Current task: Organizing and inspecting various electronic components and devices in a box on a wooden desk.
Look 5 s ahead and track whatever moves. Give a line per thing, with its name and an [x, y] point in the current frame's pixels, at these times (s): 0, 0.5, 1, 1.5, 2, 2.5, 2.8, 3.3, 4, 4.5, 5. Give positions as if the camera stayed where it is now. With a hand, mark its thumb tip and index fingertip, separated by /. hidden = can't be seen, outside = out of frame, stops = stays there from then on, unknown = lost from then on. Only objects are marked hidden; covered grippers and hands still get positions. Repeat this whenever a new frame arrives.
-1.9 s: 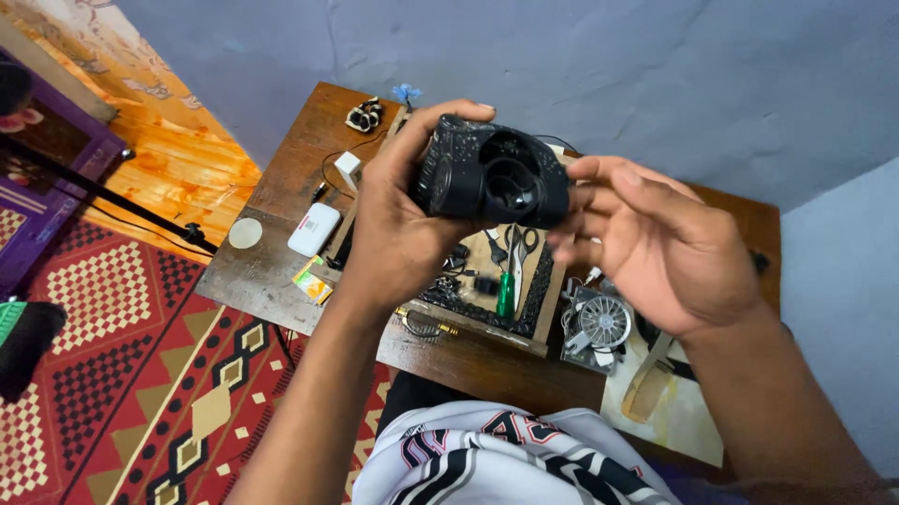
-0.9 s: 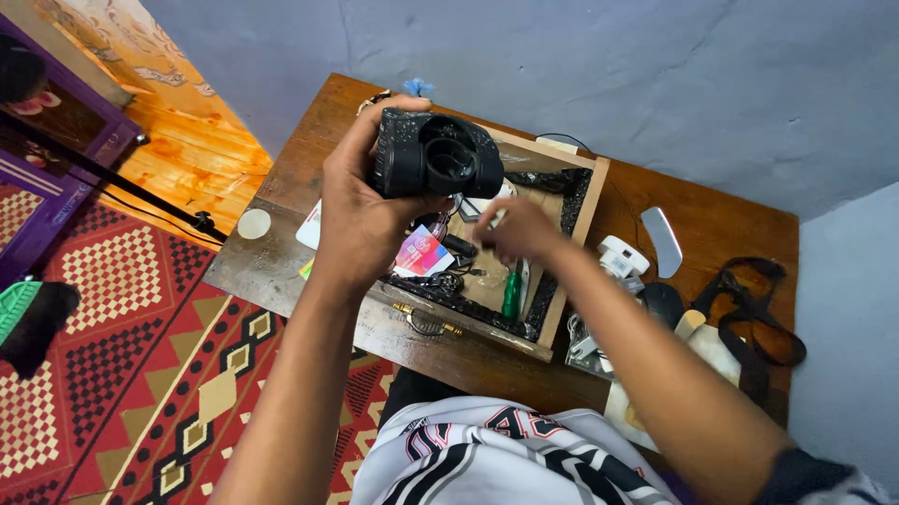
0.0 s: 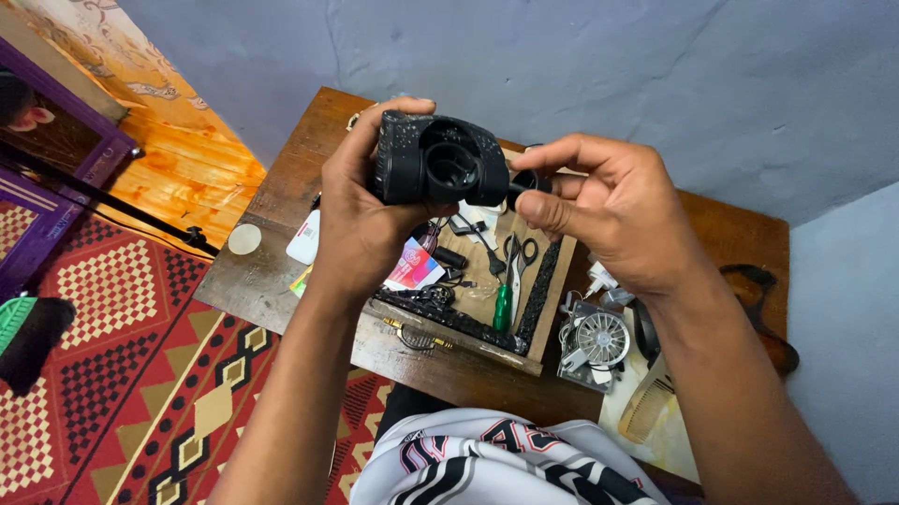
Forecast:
black speckled swivel mount: [438, 159] [441, 158] [450, 160] [452, 163] [460, 156] [464, 147] [454, 157] [451, 153] [450, 154] [455, 163] [449, 157]
black knob bolt: [525, 184] [524, 182] [529, 185] [536, 188] [539, 195] [544, 189] [535, 199] [530, 194] [529, 191] [540, 199] [538, 195]
left hand: [459, 204]/[433, 107] [462, 207]/[437, 104] [471, 209]/[444, 109] [473, 201]/[448, 107] [460, 191]/[465, 98] [458, 174]/[468, 94] [454, 182]/[460, 95] [455, 181]/[456, 95] [453, 187]/[453, 99] [469, 198]/[464, 109] [464, 192]/[451, 104]
right hand: [526, 192]/[514, 158] [528, 192]/[512, 163] [541, 181]/[533, 159] [553, 164]/[521, 197] [567, 146]/[534, 178] [566, 145]/[522, 200] [570, 143]/[527, 179] [556, 155]/[511, 195] [543, 186]/[513, 168] [564, 162]/[535, 225] [601, 144]/[518, 171]

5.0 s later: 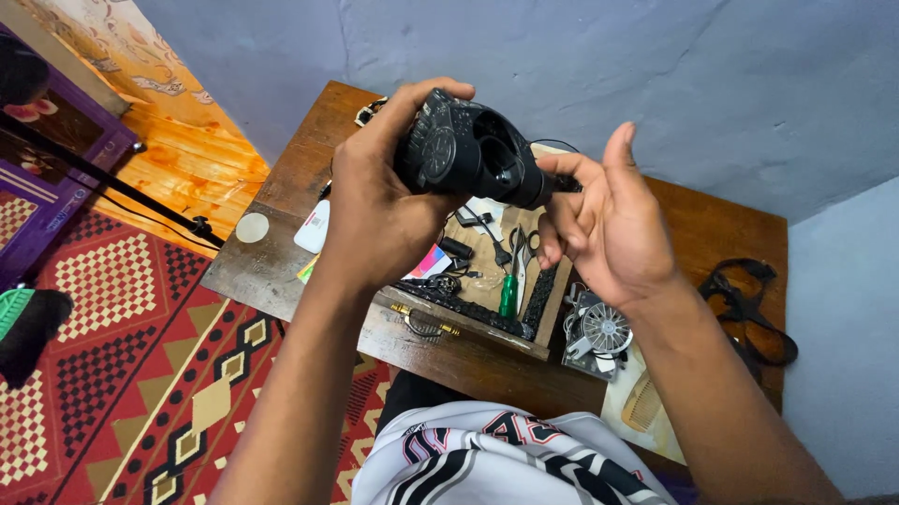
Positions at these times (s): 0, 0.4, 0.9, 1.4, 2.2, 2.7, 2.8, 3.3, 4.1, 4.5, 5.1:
black speckled swivel mount: [466, 147] [470, 150] [467, 150] [472, 151] [467, 151] [410, 137] [390, 138] [362, 163] [432, 134] [393, 197] [377, 207]
black knob bolt: [551, 187] [553, 189] [544, 191] [554, 191] [541, 199] [481, 202] [475, 202] [425, 236] [475, 180] [432, 236] [403, 230]
left hand: [478, 182]/[471, 95] [481, 187]/[473, 97] [479, 183]/[472, 95] [485, 187]/[480, 96] [471, 195]/[473, 99] [408, 191]/[414, 96] [394, 192]/[398, 97] [361, 213]/[371, 117] [431, 170]/[449, 105] [390, 226]/[408, 176] [376, 223]/[373, 190]
right hand: [613, 137]/[532, 163] [614, 131]/[523, 158] [579, 153]/[528, 158] [586, 156]/[535, 159] [606, 142]/[516, 157] [537, 155]/[490, 165] [484, 187]/[501, 172] [478, 209]/[455, 202] [477, 172]/[510, 161] [458, 222]/[435, 239] [452, 291]/[469, 303]

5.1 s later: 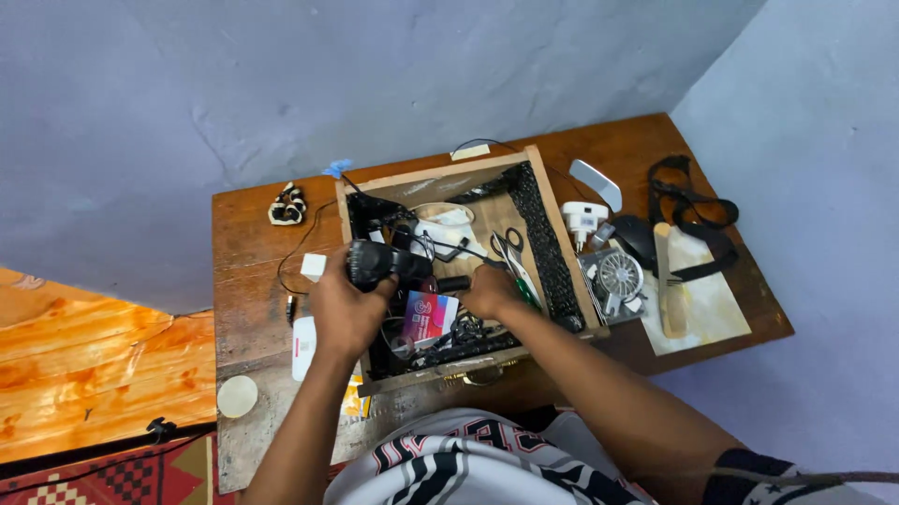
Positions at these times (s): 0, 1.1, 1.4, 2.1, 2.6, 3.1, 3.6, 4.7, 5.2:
black speckled swivel mount: [381, 264] [400, 261] [394, 263] [404, 286] [401, 295] [397, 289] [400, 284] [342, 275] [365, 279]
black knob bolt: [419, 268] [432, 245] [425, 246] [437, 276] hidden hidden hidden hidden [380, 247]
green-handled screwdriver: [524, 288] [524, 288] [524, 288] [524, 288] [524, 288] hidden hidden [511, 295] [478, 239]
black-handled scissors: [513, 255] [513, 255] [513, 255] [513, 255] [513, 255] [513, 255] [513, 255] [491, 243] [490, 231]
left hand: [391, 278]/[366, 251] [402, 278]/[390, 245] [407, 266]/[400, 257] [420, 277]/[393, 276] [380, 271]/[392, 293] [399, 299]/[405, 299] [403, 283]/[407, 282] [327, 273]/[345, 270] [362, 275]/[357, 281]
right hand: [457, 299]/[475, 299] [488, 311]/[492, 313] [491, 321]/[495, 315] [486, 314]/[500, 310] [505, 289]/[520, 284] [503, 286]/[519, 280] [499, 288]/[515, 287] [501, 284]/[512, 264] [492, 279]/[502, 249]

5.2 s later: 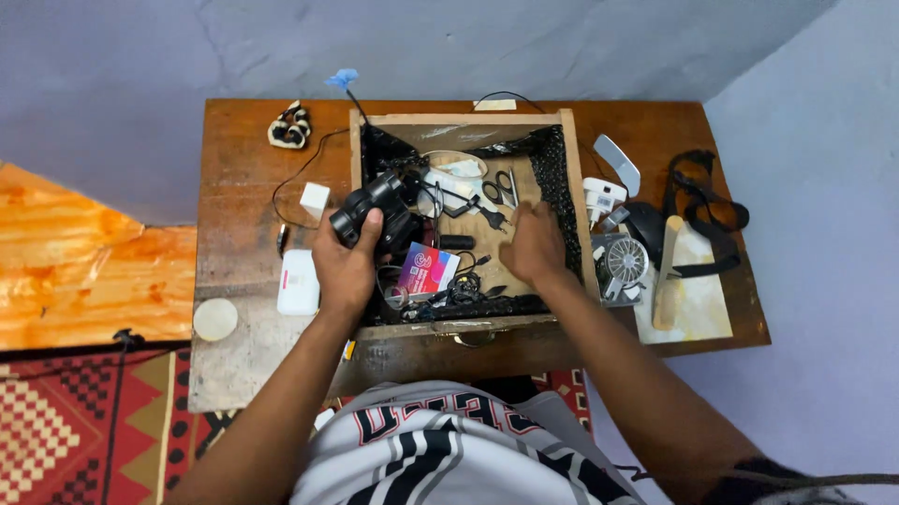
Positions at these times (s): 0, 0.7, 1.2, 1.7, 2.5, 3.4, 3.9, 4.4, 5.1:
black speckled swivel mount: [377, 215] [380, 211] [383, 208] [387, 208] [386, 214] [391, 209] [396, 204] [376, 198] [367, 196]
black knob bolt: [399, 184] [406, 185] [406, 182] [413, 182] [408, 190] [415, 184] [420, 182] [393, 168] hidden
green-handled screwdriver: [514, 196] [530, 243] stops
black and gray patterned strap: [464, 289] [471, 276] [507, 226] [502, 216] [509, 220] [512, 222] [741, 70] [621, 160] [621, 160]
black power cord with plug: [471, 206] [471, 206] [471, 206] [471, 206] [471, 206] [471, 206] [471, 206] [471, 206] [525, 186]
left hand: [375, 210]/[367, 216] [385, 211]/[370, 219] [385, 211]/[372, 216] [390, 211]/[376, 218] [391, 215]/[373, 217] [396, 210]/[377, 215] [404, 207]/[385, 213] [377, 197]/[368, 193] [353, 189]/[369, 197]
right hand: [501, 244]/[519, 216] [476, 271]/[490, 271] [518, 217]/[521, 229] [516, 216]/[514, 220] [536, 219]/[535, 213] [525, 238]/[524, 241] [791, 68]/[788, 69] [565, 137]/[570, 130] [517, 186]/[527, 191]

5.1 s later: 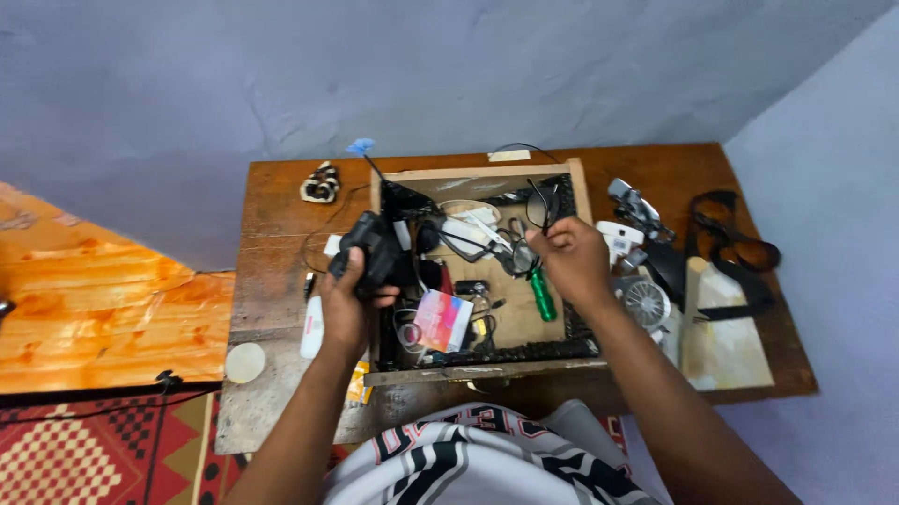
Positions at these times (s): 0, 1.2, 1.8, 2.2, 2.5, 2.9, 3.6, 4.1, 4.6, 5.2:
black speckled swivel mount: [371, 254] [371, 255] [317, 291] [270, 330] [225, 360] [216, 363] [226, 355] [231, 350] [253, 296] [385, 241]
black knob bolt: hidden hidden [311, 260] [256, 301] [207, 336] [197, 341] [208, 333] [215, 328] [239, 267] [384, 211]
black sunglasses: hidden hidden [372, 199] [274, 259] [265, 292] [271, 303] stops
clear-lens eyeglasses: hidden hidden [346, 159] [250, 238] [249, 276] [256, 265] [208, 230] [251, 253] [260, 261] [273, 273]
black power cord with plug: [513, 241] [472, 261] stops
left hand: [357, 249]/[374, 254] [357, 249]/[372, 254] [302, 290]/[323, 286] [255, 331]/[279, 327] [211, 364]/[233, 362] [203, 368]/[228, 363] [211, 358]/[236, 358] [216, 353]/[239, 355] [238, 297]/[264, 297] [375, 236]/[385, 242]
right hand: [516, 238]/[527, 241] [410, 252]/[421, 245] [366, 177]/[380, 175] [269, 250]/[276, 248] [265, 279]/[265, 286] [263, 263]/[272, 267] [233, 242]/[243, 235] [285, 252]/[271, 253] [312, 260]/[302, 244] [444, 283]/[444, 278]

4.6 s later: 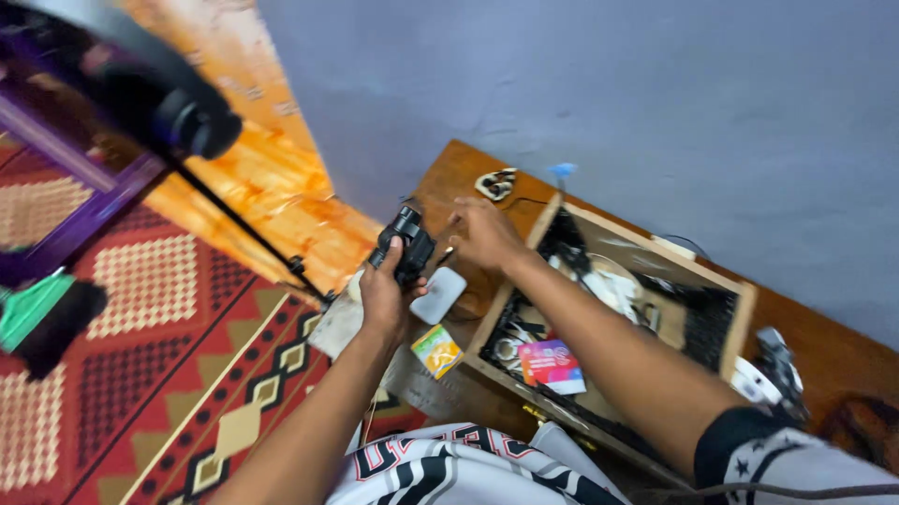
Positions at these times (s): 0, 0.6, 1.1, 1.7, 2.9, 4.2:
black speckled swivel mount: [405, 245] [536, 266] [529, 264] [530, 266] [563, 295] [563, 296]
black knob bolt: [409, 217] [551, 240] [545, 242] [548, 244] [591, 286] [591, 287]
black remote control: hidden hidden hidden [619, 329] [709, 312] [681, 316]
left hand: [396, 240]/[409, 251] [532, 256]/[532, 266] [523, 255]/[526, 265] [530, 261]/[530, 268] [567, 298]/[546, 293] [568, 300]/[545, 297]
right hand: [457, 243]/[457, 226] [555, 331]/[556, 327] [536, 301]/[533, 312] [615, 349]/[610, 355] [685, 346]/[683, 332] [671, 358]/[663, 347]

